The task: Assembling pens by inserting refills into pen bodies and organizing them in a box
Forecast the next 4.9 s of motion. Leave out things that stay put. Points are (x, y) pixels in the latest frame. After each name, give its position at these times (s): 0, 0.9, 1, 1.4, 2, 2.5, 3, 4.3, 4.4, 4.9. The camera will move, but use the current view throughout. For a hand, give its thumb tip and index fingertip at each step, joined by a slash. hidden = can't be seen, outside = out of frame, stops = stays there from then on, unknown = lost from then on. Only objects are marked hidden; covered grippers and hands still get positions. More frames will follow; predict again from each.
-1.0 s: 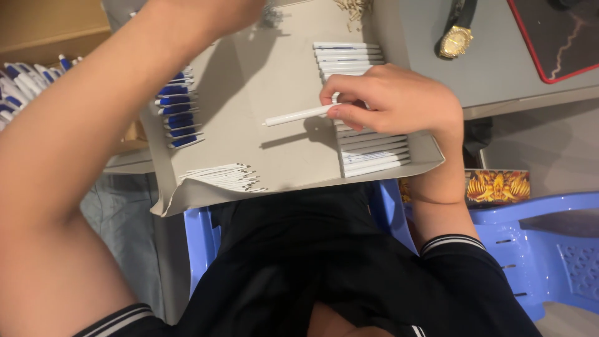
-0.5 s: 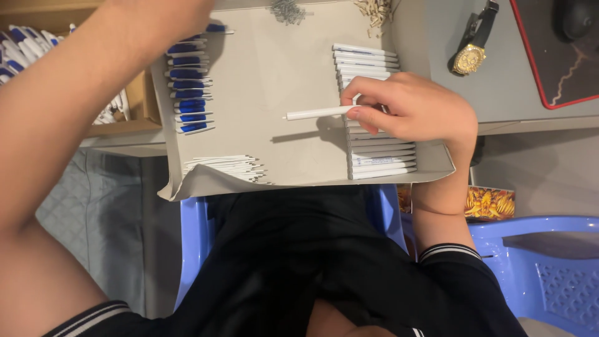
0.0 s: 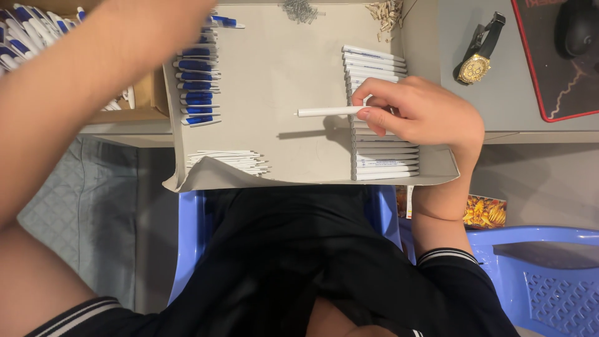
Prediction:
white pen barrel: (339, 111) (339, 113) (339, 113) (339, 112) (340, 111) (339, 112) (353, 115) (361, 111) (362, 111) (366, 118)
thin white ink refill: hidden hidden hidden hidden hidden hidden hidden (319, 109) (316, 110) (306, 119)
right hand: (365, 112)/(358, 112) (363, 114)/(361, 111) (363, 113)/(361, 111) (363, 113)/(361, 111) (363, 113)/(362, 110) (362, 112)/(361, 110) (359, 123)/(356, 114) (377, 109)/(331, 106) (373, 111)/(331, 108) (360, 127)/(338, 119)

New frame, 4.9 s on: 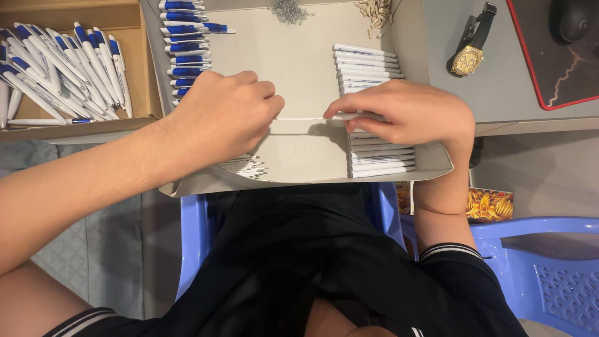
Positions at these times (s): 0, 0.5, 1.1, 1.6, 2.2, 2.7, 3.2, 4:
thin white ink refill: (298, 119) (288, 122) (251, 141) hidden hidden hidden hidden hidden
left hand: (257, 113)/(252, 117) (246, 115)/(238, 120) (206, 123)/(206, 133) (193, 139)/(200, 160) (184, 143)/(195, 163) (289, 126)/(285, 121) (317, 123)/(322, 136) (316, 125)/(318, 138)
right hand: (352, 125)/(330, 118) (352, 126)/(333, 122) (352, 124)/(331, 118) (352, 123)/(331, 118) (351, 123)/(330, 117) (356, 116)/(326, 113) (350, 119)/(341, 115) (352, 115)/(342, 113)

